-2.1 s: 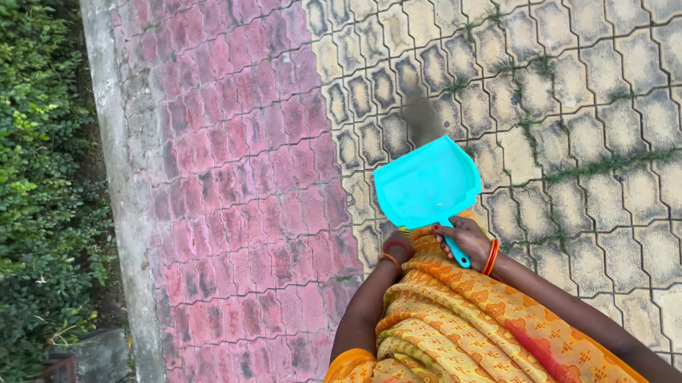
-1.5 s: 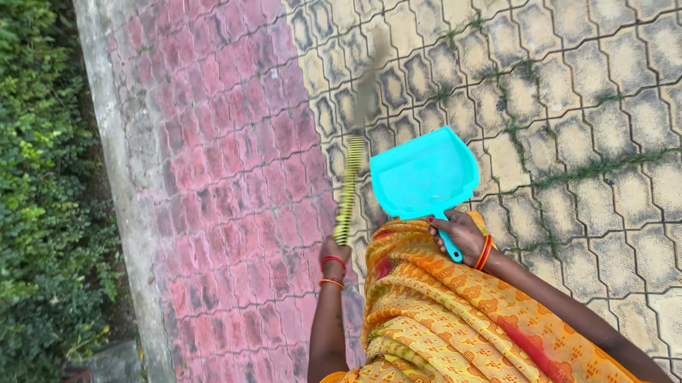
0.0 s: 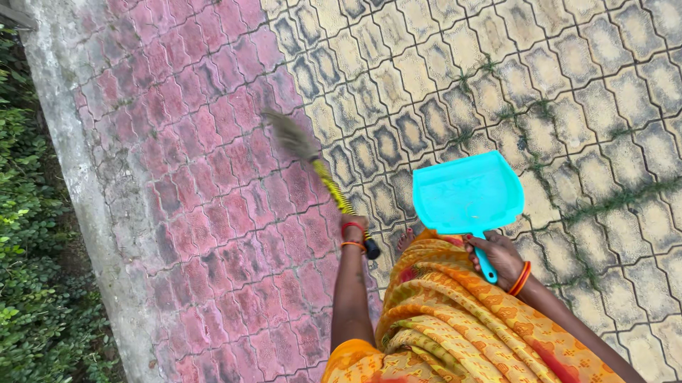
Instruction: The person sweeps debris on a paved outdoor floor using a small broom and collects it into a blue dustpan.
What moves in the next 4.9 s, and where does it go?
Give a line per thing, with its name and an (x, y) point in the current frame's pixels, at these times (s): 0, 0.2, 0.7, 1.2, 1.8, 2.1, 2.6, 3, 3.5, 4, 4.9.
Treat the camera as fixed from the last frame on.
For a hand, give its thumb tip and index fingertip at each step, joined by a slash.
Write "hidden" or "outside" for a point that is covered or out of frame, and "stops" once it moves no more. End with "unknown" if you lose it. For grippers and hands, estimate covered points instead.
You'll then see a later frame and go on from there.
small broom with yellow handle: (320, 168) (377, 164) (404, 149) (308, 193) (471, 117) (334, 150) (403, 155) (475, 122) (325, 167) (514, 156) (363, 144)
blue plastic dustpan: (468, 197) (472, 196) (434, 195) (447, 200) (472, 196) (472, 193) (485, 198) (478, 188) (456, 189) (455, 191) (478, 175)
left hand: (368, 216)/(356, 214) (403, 227)/(390, 223) (380, 252)/(370, 242) (356, 232)/(350, 234) (412, 236)/(399, 227) (364, 234)/(364, 237) (413, 222)/(409, 219) (416, 226)/(412, 206) (360, 212)/(355, 212) (442, 235)/(431, 231) (389, 201)/(370, 188)
right hand: (471, 237)/(469, 239) (474, 235)/(473, 234) (443, 235)/(440, 231) (454, 242)/(451, 242) (473, 239)/(469, 241) (472, 237)/(471, 237) (483, 239)/(482, 238) (480, 232)/(477, 232) (463, 232)/(462, 235) (461, 233)/(459, 232) (480, 215)/(477, 215)

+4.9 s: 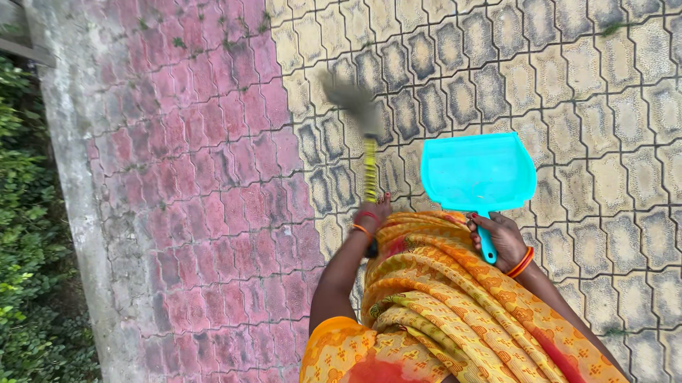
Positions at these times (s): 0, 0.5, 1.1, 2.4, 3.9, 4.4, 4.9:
small broom with yellow handle: (370, 154) (430, 130) (345, 149) (445, 120) (521, 158) (313, 125) (496, 126)
blue plastic dustpan: (477, 176) (475, 167) (478, 175) (443, 177) (460, 178) (473, 180) (459, 181)
left hand: (387, 213)/(371, 198) (384, 220)/(381, 208) (376, 205)/(369, 203) (407, 237)/(401, 230) (421, 234)/(411, 230) (357, 178)/(354, 180) (423, 240)/(415, 228)
right hand: (477, 216)/(474, 217) (474, 209)/(474, 211) (480, 217)/(478, 217) (446, 219)/(444, 220) (458, 219)/(456, 222) (469, 219)/(467, 222) (458, 221)/(454, 222)

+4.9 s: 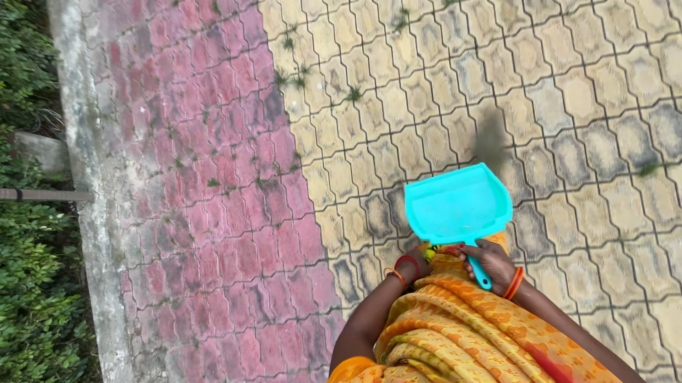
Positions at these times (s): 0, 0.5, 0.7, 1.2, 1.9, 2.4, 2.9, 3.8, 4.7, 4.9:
small broom with yellow handle: (487, 154) (349, 171) (336, 173) (510, 190) (307, 179) (486, 158) (336, 157) (490, 182) (454, 165) (480, 233)
blue plastic dustpan: (458, 207) (447, 202) (445, 202) (444, 200) (452, 211) (447, 209) (451, 209) (439, 216) (434, 218) (429, 219)
left hand: (434, 270)/(424, 259) (365, 239)/(358, 240) (371, 220)/(365, 223) (432, 257)/(430, 252) (340, 224)/(336, 225) (427, 264)/(420, 261) (355, 228)/(345, 224) (416, 270)/(408, 264) (421, 282)/(417, 283) (426, 281)/(418, 278)
right hand: (464, 245)/(460, 247) (454, 243)/(452, 244) (453, 243)/(452, 244) (451, 241)/(450, 242) (460, 249)/(456, 249) (455, 247)/(453, 249) (460, 245)/(457, 249) (448, 254)/(448, 255) (441, 259)/(441, 262) (438, 258)/(437, 260)

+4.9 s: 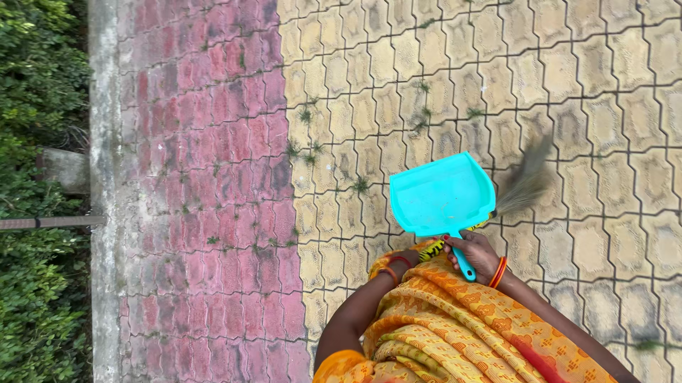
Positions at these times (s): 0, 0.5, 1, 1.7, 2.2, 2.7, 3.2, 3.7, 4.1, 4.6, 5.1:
small broom with yellow handle: (490, 216) (319, 158) (425, 153) (332, 158) (383, 178) (459, 176) (298, 194) (448, 165) (360, 173) (328, 190) (465, 200)
blue plastic dustpan: (442, 198) (451, 188) (442, 190) (423, 198) (413, 201) (410, 197) (410, 200) (410, 201) (410, 201) (419, 207) (412, 211)
left hand: (432, 261)/(423, 259) (341, 219)/(336, 218) (408, 245)/(402, 240) (343, 229)/(338, 226) (385, 255)/(381, 257) (385, 263)/(380, 255) (329, 230)/(325, 232) (406, 263)/(398, 260) (351, 250)/(341, 243) (352, 238)/(349, 240) (397, 276)/(391, 266)
right hand: (449, 238)/(447, 239) (455, 227)/(453, 230) (448, 227)/(448, 230) (429, 233)/(429, 238) (418, 236)/(419, 240) (416, 234)/(417, 238) (417, 235)/(418, 238) (416, 236)/(416, 238) (417, 234)/(416, 237) (423, 239)/(423, 245) (418, 245)/(418, 249)

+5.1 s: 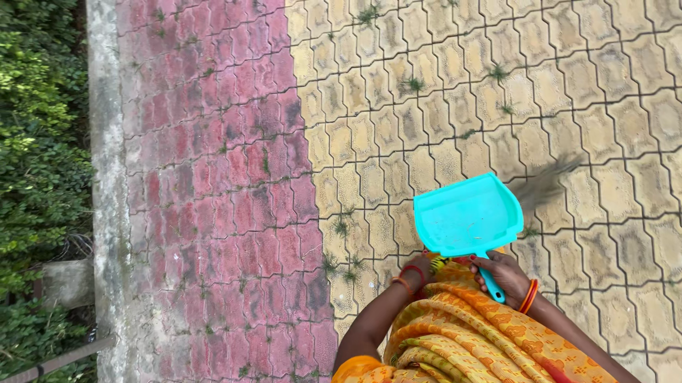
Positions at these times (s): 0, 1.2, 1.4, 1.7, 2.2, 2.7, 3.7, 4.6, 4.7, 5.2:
small broom with yellow handle: (522, 200) (513, 223) (491, 179) (347, 165) (421, 169) (432, 170) (499, 192) (409, 165) (428, 159) (343, 161)
blue plastic dustpan: (468, 218) (456, 205) (453, 202) (456, 209) (455, 211) (454, 208) (441, 203) (438, 199) (443, 198) (440, 207)
left hand: (437, 276)/(429, 263) (447, 264)/(443, 258) (413, 264)/(404, 246) (366, 234)/(362, 234) (405, 254)/(391, 243) (386, 261)/(378, 248) (411, 264)/(407, 253) (407, 252)/(399, 248) (414, 256)/(407, 251) (351, 232)/(339, 222)
right hand: (475, 258)/(473, 261) (460, 247)/(459, 251) (457, 244)/(455, 246) (460, 251)/(460, 252) (457, 250)/(458, 253) (456, 248)/(457, 251) (446, 242)/(443, 244) (443, 236)/(441, 241) (444, 236)/(443, 238) (444, 243)/(446, 246)

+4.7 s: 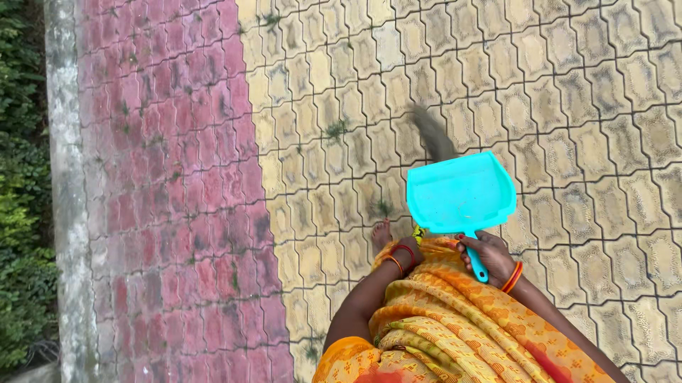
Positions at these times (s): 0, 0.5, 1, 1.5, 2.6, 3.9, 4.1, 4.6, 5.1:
small broom with yellow handle: (440, 153) (350, 154) (408, 182) (451, 167) (485, 205) (437, 174) (358, 156) (405, 174) (456, 165)
blue plastic dustpan: (461, 196) (457, 205) (463, 211) (451, 210) (431, 205) (443, 212) (439, 213) (435, 208) (431, 210)
left hand: (423, 256)/(415, 250) (357, 230)/(344, 218) (409, 252)/(401, 248) (391, 268)/(384, 256) (413, 265)/(408, 253) (398, 263)/(393, 243) (364, 233)/(353, 222) (396, 252)/(383, 246) (399, 258)/(392, 250)
right hand: (463, 236)/(460, 239) (462, 244)/(462, 247) (468, 249)/(468, 252) (457, 249)/(456, 251) (438, 247)/(437, 248) (448, 250)/(449, 254) (445, 249)/(445, 253) (439, 247)/(438, 252) (434, 250)/(432, 252)

